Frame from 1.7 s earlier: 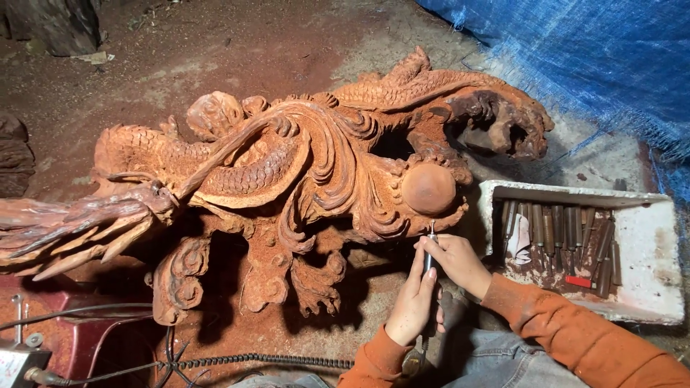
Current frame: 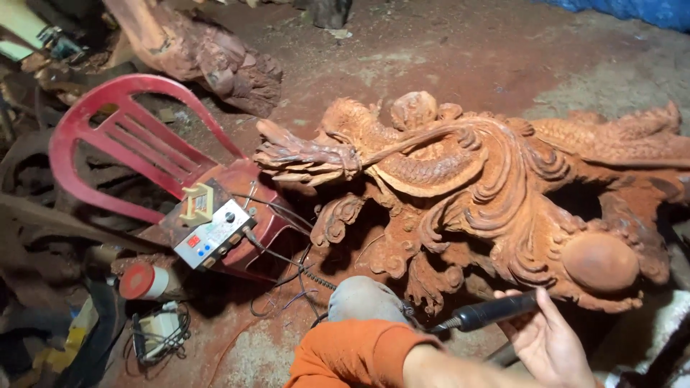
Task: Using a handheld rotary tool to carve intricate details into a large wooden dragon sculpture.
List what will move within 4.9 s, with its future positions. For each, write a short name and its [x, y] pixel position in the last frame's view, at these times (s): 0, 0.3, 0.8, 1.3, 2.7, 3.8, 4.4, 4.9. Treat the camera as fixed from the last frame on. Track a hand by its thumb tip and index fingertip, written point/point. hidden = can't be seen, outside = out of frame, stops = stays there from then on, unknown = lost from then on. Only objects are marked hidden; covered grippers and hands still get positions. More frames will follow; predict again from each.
black handheld rotary carving tool: [498, 309] [517, 346] [504, 328] [505, 318] [505, 317] [526, 274] [532, 278] [528, 282]
right hand: [545, 291]/[509, 295] [564, 327]/[520, 323] [559, 322]/[532, 302] [565, 315]/[542, 298] [553, 304]/[532, 289] [581, 251]/[557, 253] [584, 249]/[561, 246] [579, 254]/[561, 257]

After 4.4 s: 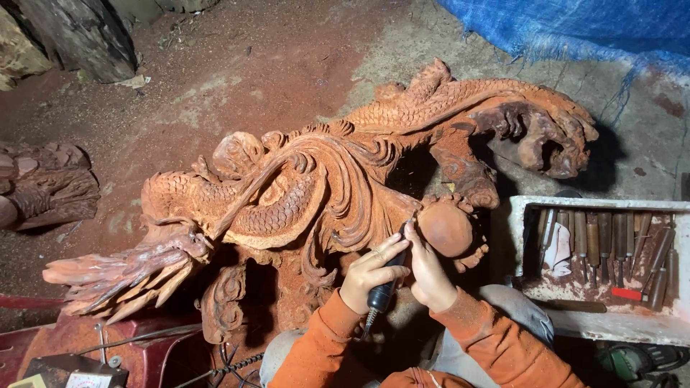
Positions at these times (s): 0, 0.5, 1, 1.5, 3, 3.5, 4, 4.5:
left hand: [405, 277]/[408, 271] [404, 282]/[405, 277] [404, 282]/[406, 276] [399, 287]/[399, 283] [401, 288]/[402, 280] [401, 287]/[401, 281] [401, 291]/[400, 286] [404, 293]/[403, 284]
right hand: [412, 222]/[398, 225] [412, 226]/[402, 235] [414, 225]/[405, 238] [411, 235]/[393, 243] stops

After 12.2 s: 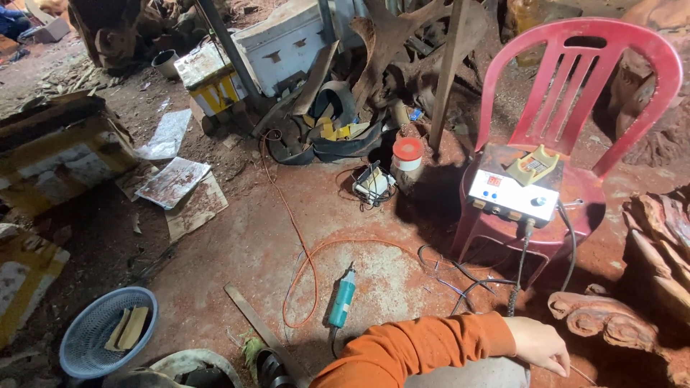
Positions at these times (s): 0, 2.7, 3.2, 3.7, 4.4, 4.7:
left hand: [561, 374]/[562, 374] [564, 374]/[564, 372] outside outside outside outside

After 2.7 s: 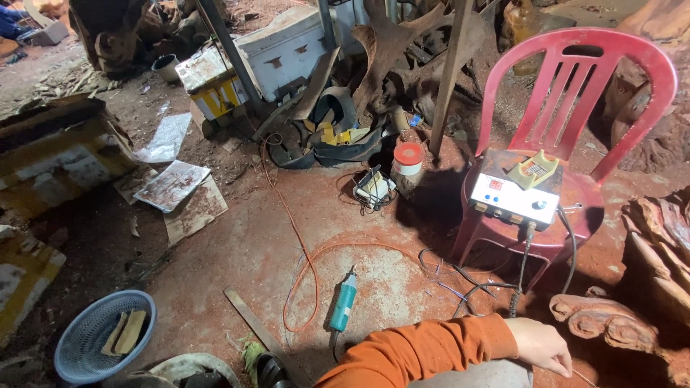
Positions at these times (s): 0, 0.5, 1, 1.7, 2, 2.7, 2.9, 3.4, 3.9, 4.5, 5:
left hand: [565, 375]/[565, 374] outside outside outside outside outside outside outside outside outside outside

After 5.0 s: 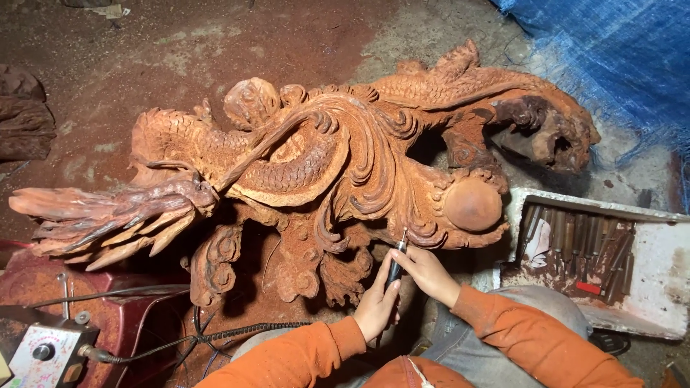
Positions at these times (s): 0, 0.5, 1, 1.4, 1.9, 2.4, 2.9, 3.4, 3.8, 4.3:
black handheld rotary carving tool: [392, 279] [394, 282] [431, 291] [484, 285] [478, 276] [478, 275] [478, 275] [494, 283] [502, 277] [398, 269]
left hand: [397, 285]/[388, 251] [399, 288]/[390, 254] [436, 292]/[426, 255] [470, 264]/[462, 239] [464, 256]/[456, 235] [466, 256]/[454, 233] [467, 256]/[453, 234] [499, 276]/[480, 240] [513, 289]/[509, 246] [405, 278]/[390, 248]
right hand: [396, 254]/[399, 269] [397, 257]/[402, 271] [431, 257]/[429, 272] [456, 237]/[475, 266] [451, 231]/[468, 261] [452, 229]/[471, 260] [453, 229]/[471, 261] [487, 240]/[484, 264] [509, 249]/[497, 266] [394, 244]/[387, 259]

